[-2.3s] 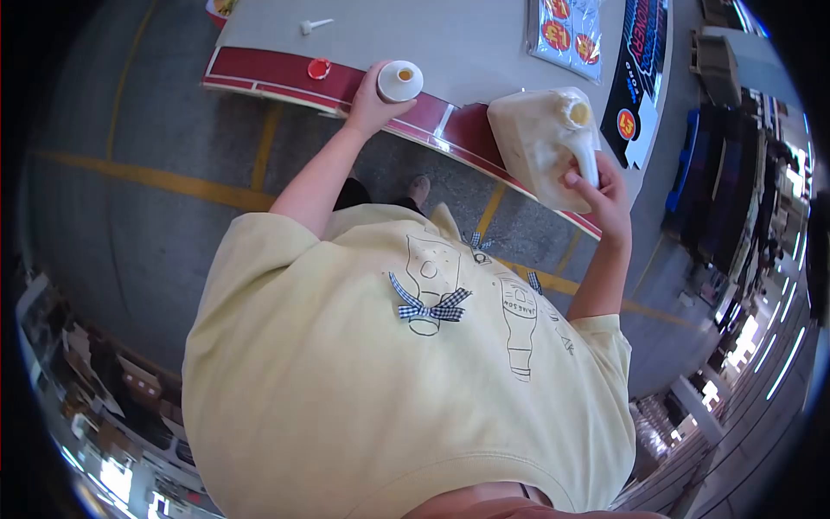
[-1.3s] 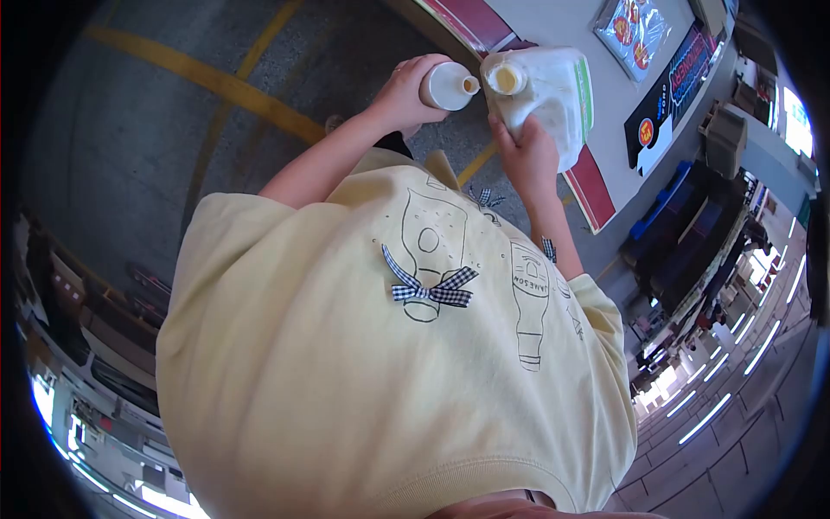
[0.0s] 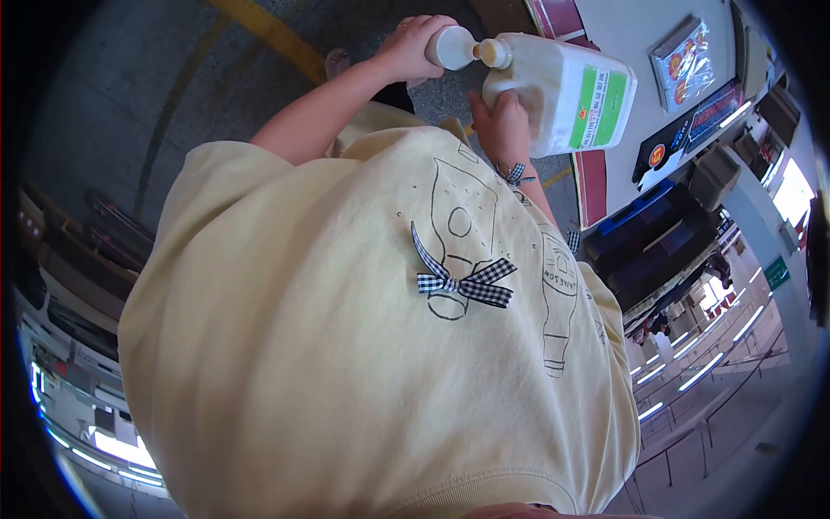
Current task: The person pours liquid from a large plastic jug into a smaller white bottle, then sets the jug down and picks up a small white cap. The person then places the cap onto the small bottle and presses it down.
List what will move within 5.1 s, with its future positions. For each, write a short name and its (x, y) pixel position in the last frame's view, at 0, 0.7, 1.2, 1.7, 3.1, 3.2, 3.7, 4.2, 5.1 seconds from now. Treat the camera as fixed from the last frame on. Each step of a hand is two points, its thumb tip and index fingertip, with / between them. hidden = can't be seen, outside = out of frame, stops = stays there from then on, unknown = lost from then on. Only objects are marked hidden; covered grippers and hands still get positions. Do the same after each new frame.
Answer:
small white plastic bottle: (449, 47) (438, 46) (434, 44) stops
large plastic jug with green label: (560, 93) (554, 87) (551, 86) (548, 86) (543, 85) stops
left hand: (438, 67)/(454, 25) (428, 63)/(441, 24) (424, 64)/(436, 24) stops
right hand: (467, 97)/(493, 106) (453, 99)/(480, 101) (449, 101)/(477, 99) (449, 98)/(473, 101) (447, 104)/(469, 103) stops

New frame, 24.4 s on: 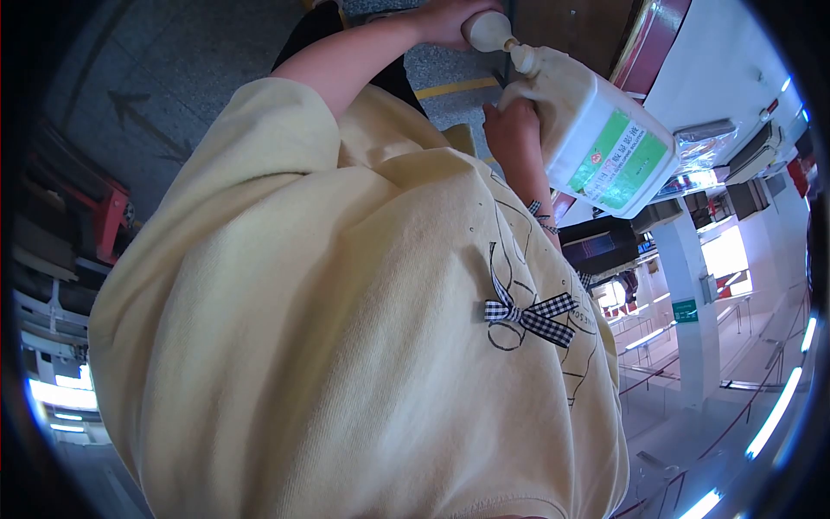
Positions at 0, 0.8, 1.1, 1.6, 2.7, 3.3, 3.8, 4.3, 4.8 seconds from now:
left hand: (483, 43)/(498, 11) (484, 44)/(499, 11) (483, 43)/(498, 11) (484, 42)/(499, 10) (464, 41)/(499, 14) (460, 43)/(494, 14) stops

